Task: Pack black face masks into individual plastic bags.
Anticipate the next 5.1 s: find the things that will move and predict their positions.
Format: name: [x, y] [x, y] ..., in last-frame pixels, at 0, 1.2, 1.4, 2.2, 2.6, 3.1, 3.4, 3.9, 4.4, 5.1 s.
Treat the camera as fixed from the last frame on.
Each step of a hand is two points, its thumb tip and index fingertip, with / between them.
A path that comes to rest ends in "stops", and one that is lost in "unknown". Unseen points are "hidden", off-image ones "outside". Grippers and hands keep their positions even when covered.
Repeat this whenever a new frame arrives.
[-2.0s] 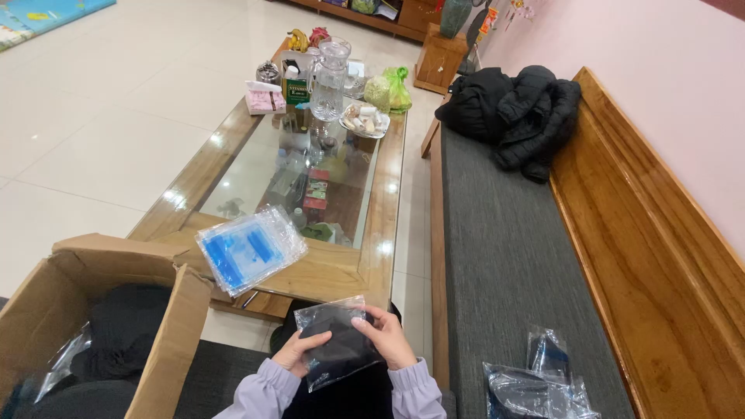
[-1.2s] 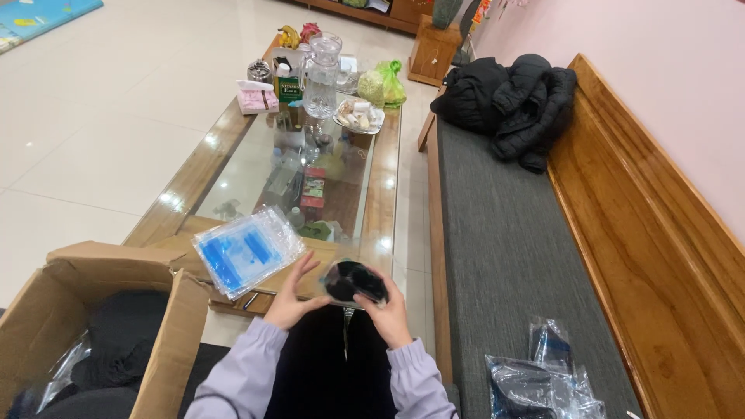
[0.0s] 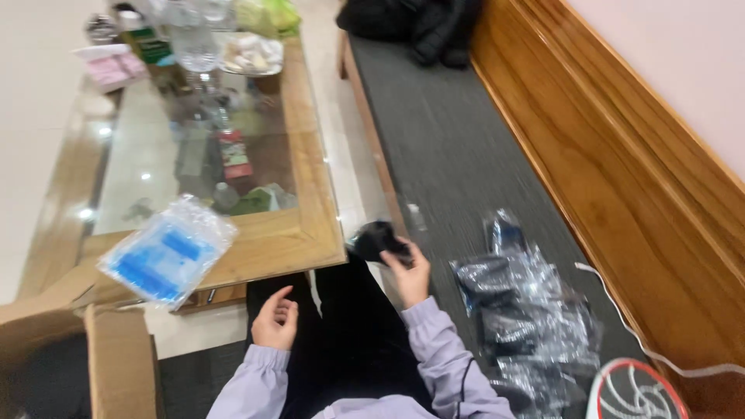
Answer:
clear plastic bag of black masks: [377, 242] [499, 312] [520, 323] hidden hidden hidden hidden hidden hidden hidden
stack of black face masks: outside outside outside outside outside outside outside [279, 292] [291, 251] [280, 274]
left hand: [293, 304]/[290, 286] [287, 304]/[288, 291] [286, 306]/[287, 293] outside outside outside outside [276, 300]/[275, 281] [285, 260]/[291, 239] [300, 289]/[296, 272]

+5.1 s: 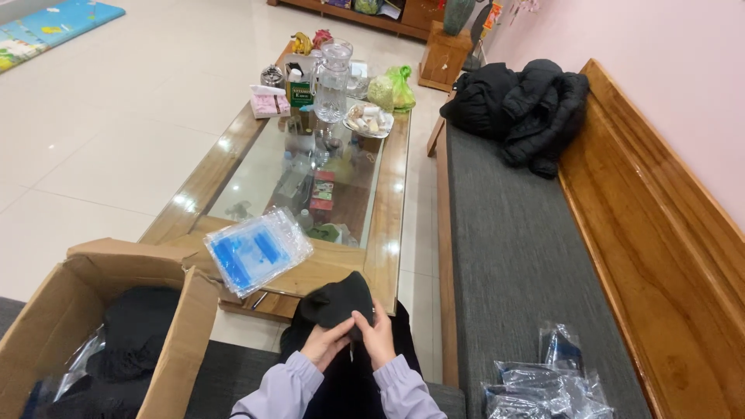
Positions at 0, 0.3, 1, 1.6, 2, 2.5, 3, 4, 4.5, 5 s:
stack of black face masks: [339, 301] [337, 308] [328, 310] [320, 316] [322, 311] stops
black face mask: hidden hidden hidden [334, 299] [374, 287] stops
left hand: [351, 322]/[351, 306] [347, 321]/[347, 316] [343, 322]/[337, 310] [340, 325]/[338, 313] [334, 324]/[331, 311] [339, 324]/[335, 312] stops
right hand: [354, 310]/[360, 295] [350, 318]/[373, 293] [351, 326]/[351, 317] [355, 314]/[349, 311] [385, 301]/[387, 300] [383, 302]/[390, 290] [378, 303]/[386, 291] [350, 328]/[361, 301] [350, 327]/[360, 305] [351, 327]/[357, 307]

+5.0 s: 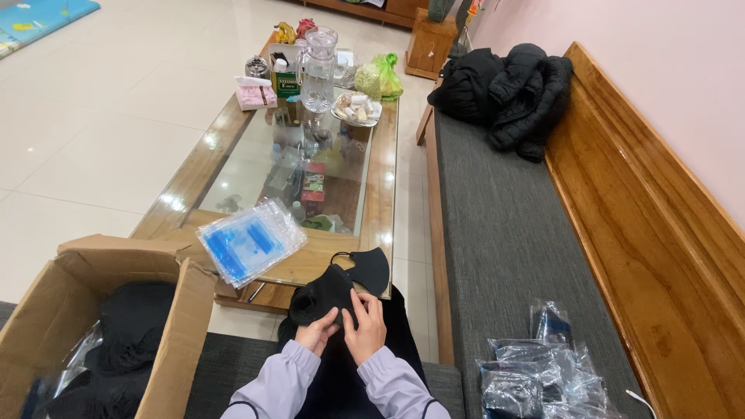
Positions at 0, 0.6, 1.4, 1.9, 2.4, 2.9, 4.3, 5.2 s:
black face mask: hidden [336, 284] [370, 267] [373, 271] [373, 272] [373, 272] [373, 272] hidden
black face mask: hidden hidden hidden hidden hidden hidden [333, 293] [371, 274]
right hand: [346, 309]/[351, 289] [344, 310]/[343, 301] [384, 283]/[385, 282] [384, 284]/[397, 273] [378, 289]/[385, 277] [350, 302]/[354, 283] [348, 312]/[339, 309] [381, 288]/[393, 279]

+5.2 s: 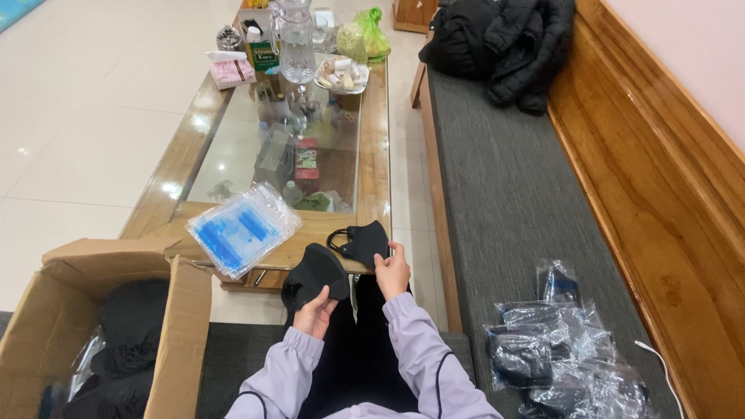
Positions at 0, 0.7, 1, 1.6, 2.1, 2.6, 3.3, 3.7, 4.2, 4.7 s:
black face mask: hidden hidden hidden hidden hidden hidden hidden [329, 263] [363, 241] [363, 242]
right hand: [378, 256]/[389, 246] [373, 256]/[378, 243] [335, 285]/[346, 259] [339, 288]/[346, 259] [339, 286]/[345, 264] [341, 288]/[345, 274] [340, 288]/[341, 275] [342, 283]/[341, 276] [375, 253]/[378, 252] [372, 254]/[385, 241]

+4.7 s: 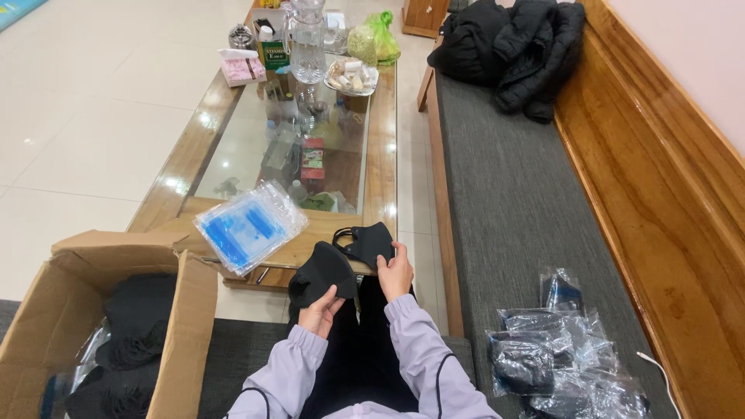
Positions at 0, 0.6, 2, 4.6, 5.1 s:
black face mask: hidden hidden [336, 268] [370, 250] [370, 250]
right hand: [379, 257]/[393, 244] [341, 281]/[351, 258] [345, 294]/[338, 286] unknown

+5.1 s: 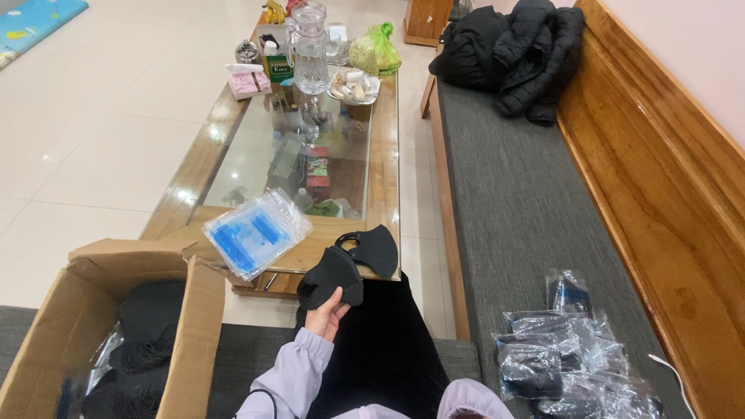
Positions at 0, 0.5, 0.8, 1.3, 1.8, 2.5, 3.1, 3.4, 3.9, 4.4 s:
black face mask: hidden hidden hidden hidden hidden [337, 267] [376, 250] stops

